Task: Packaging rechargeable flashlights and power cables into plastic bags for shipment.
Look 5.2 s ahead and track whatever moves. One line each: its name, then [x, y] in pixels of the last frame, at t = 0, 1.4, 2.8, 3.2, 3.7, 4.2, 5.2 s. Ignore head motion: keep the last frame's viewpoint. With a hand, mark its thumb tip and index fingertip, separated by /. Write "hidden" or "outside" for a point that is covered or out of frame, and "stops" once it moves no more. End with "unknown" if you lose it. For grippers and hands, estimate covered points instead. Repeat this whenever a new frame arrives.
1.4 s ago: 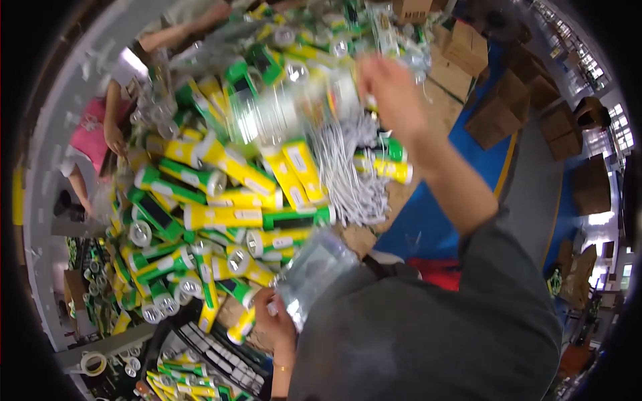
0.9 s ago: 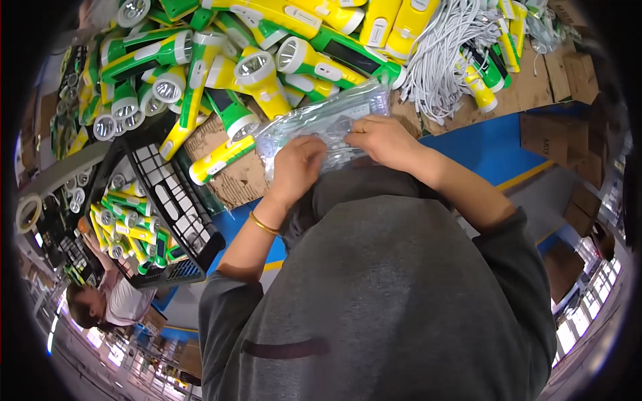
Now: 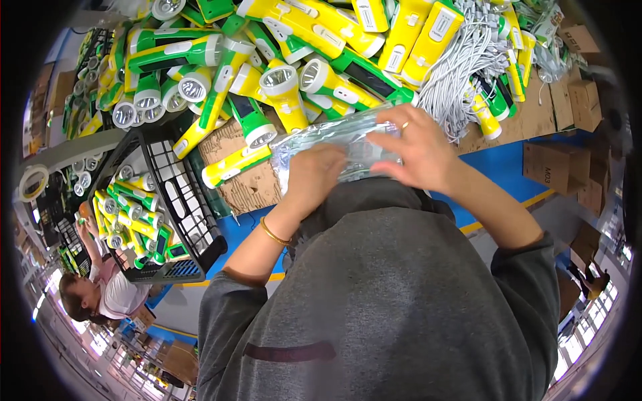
green and yellow flashlight: [338, 85] [297, 178] hidden [348, 156] [350, 151] [348, 151] [395, 141]
clear plastic bag: [336, 145] [345, 134] [345, 140] [343, 148] [338, 142] [338, 138] [381, 144]
white power cable: hidden hidden hidden hidden [334, 110] [376, 106] [402, 103]
left hand: [341, 160]/[341, 155] [317, 180]/[316, 149] [292, 170]/[318, 149] [315, 173]/[308, 147] [339, 164]/[326, 136] [328, 168]/[323, 136] [360, 139]/[361, 128]
right hand: [379, 154]/[378, 141] [318, 198]/[298, 150] [351, 150]/[353, 138] [470, 94]/[469, 91] [358, 115]/[358, 115] [405, 151]/[387, 143] [428, 118]/[432, 124]

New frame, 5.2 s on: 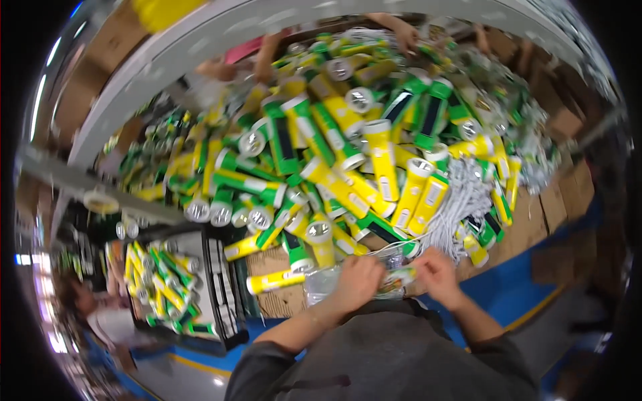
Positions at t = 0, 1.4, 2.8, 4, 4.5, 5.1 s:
green and yellow flashlight: [276, 281] [276, 281] [276, 281] [324, 315] [366, 288] [360, 290]
white power cable: hidden [354, 266] [354, 266] [354, 266] [373, 258] [367, 272]
left hand: [372, 277]/[373, 269] [346, 293]/[347, 287] [354, 302]/[349, 303] [318, 324]/[318, 298] [329, 300]/[339, 284] [335, 301]/[331, 276]
right hand: [422, 260]/[425, 264] [367, 291]/[363, 285] [366, 296]/[362, 291] [339, 321]/[325, 305] [383, 248]/[383, 240] [389, 215]/[385, 206]

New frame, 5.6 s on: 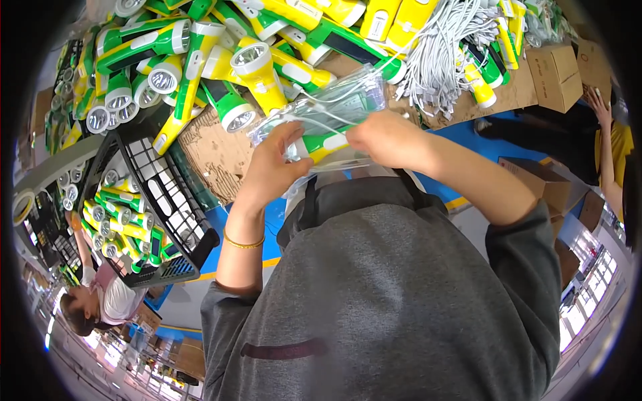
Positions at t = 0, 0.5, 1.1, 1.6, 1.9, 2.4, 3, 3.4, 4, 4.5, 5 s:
green and yellow flashlight: [323, 144] [321, 142] [326, 145] [323, 140] [335, 134] [308, 146] hidden hidden hidden hidden hidden
clear plastic bag: [326, 142] [321, 145] [324, 143] [326, 140] [335, 133] [329, 119] hidden hidden hidden hidden hidden
clear plastic bag: hidden hidden hidden hidden hidden hidden hidden [323, 126] [324, 135] [325, 140] [323, 131]
white power cable: [331, 115] [277, 78] [348, 112] hidden hidden hidden hidden hidden hidden hidden hidden
left hand: [306, 162]/[299, 124] [300, 162]/[289, 123] [306, 167]/[301, 127] [297, 161]/[301, 125] [285, 135]/[289, 118] [381, 121]/[384, 112] [320, 171]/[319, 148] [321, 155]/[322, 142] [331, 149]/[329, 145] [313, 155]/[313, 145] [320, 152]/[316, 147]
right hand: [358, 143]/[352, 137] [320, 112]/[294, 96] [381, 146]/[383, 144] [348, 119]/[335, 101] [377, 133]/[366, 110] [384, 121]/[380, 116] unknown

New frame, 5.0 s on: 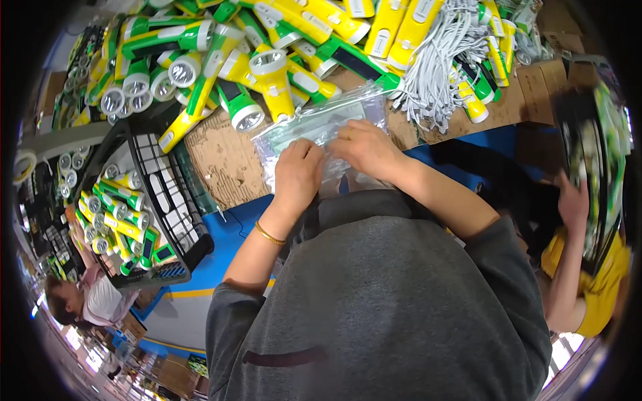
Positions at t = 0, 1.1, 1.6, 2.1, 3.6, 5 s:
green and yellow flashlight: [274, 85] [274, 85] [253, 88] [272, 198] [310, 141] hidden
clear plastic bag: [326, 140] [330, 141] [314, 154] [320, 137] [315, 141] hidden
left hand: [322, 161]/[318, 155] [281, 163]/[279, 160] [258, 182]/[259, 185] [294, 189]/[273, 153] [292, 174]/[275, 135] [319, 168]/[321, 159]
right hand: [340, 154]/[337, 148] [389, 140]/[387, 137] [254, 97]/[265, 63] [299, 195]/[265, 171] [358, 160]/[342, 144] [348, 165]/[343, 159]

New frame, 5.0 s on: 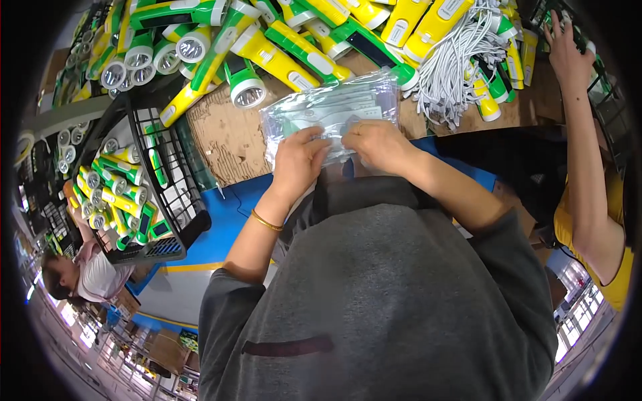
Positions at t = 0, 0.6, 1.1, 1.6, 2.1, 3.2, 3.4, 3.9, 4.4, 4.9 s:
green and yellow flashlight: [308, 53] [308, 53] [308, 53] [308, 53] [299, 51] [348, 131] [334, 138] [336, 136] [315, 138] [326, 129]
clear plastic bag: [331, 120] [329, 117] [332, 113] [327, 121] [321, 134] [343, 116] [336, 131] [337, 129] [320, 134] [326, 130]
white power cable: hidden hidden hidden hidden hidden hidden [440, 63] [520, 40] [306, 136] [344, 117]
left hand: [323, 152]/[326, 143] [339, 145]/[344, 133] [331, 139]/[327, 138] [328, 146]/[331, 134] [256, 156]/[253, 151] [305, 154]/[323, 120] [283, 155]/[294, 127] [298, 148]/[294, 124] [305, 151]/[297, 120] [289, 143]/[299, 118]
right hand: [353, 152]/[349, 145] [361, 136]/[360, 127] [354, 131]/[351, 125] [343, 142]/[344, 137] [325, 80]/[331, 62] [351, 136]/[349, 124] [431, 58]/[433, 59] [505, 27]/[505, 21] [334, 125]/[332, 118] [374, 139]/[375, 131]

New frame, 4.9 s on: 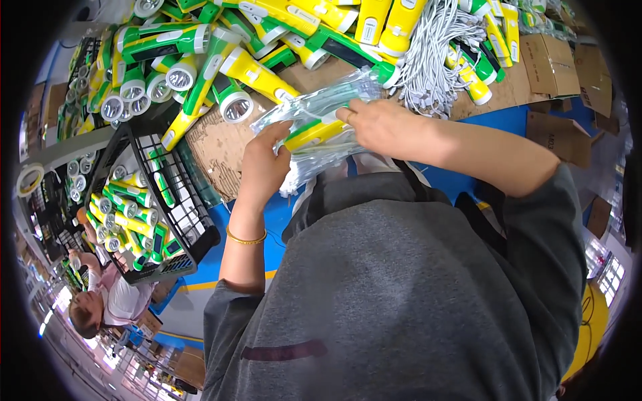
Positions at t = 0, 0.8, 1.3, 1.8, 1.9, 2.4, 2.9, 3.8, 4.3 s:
green and yellow flashlight: [315, 131] [315, 130] [319, 127] [389, 73] outside hidden hidden hidden hidden
green and yellow flashlight: [355, 54] [355, 54] [355, 54] [355, 54] [355, 54] [355, 54] [355, 54] [349, 54] [342, 48]
clear plastic bag: [316, 132] [315, 130] [320, 128] [382, 76] outside hidden hidden hidden hidden
left hand: [283, 149]/[290, 125] [282, 151]/[287, 120] [265, 141]/[273, 118] [274, 127]/[271, 124] [275, 145]/[268, 137] [322, 149]/[322, 138] [320, 144]/[320, 140] [274, 155]/[269, 149] [290, 156]/[291, 138]
right hand: [365, 135]/[365, 128] [361, 145]/[360, 140] [374, 112]/[369, 105] [450, 48]/[445, 45] [525, 6]/[517, 5] [346, 144]/[340, 134] [380, 120]/[375, 115] [366, 79]/[370, 61] [330, 88]/[321, 46]

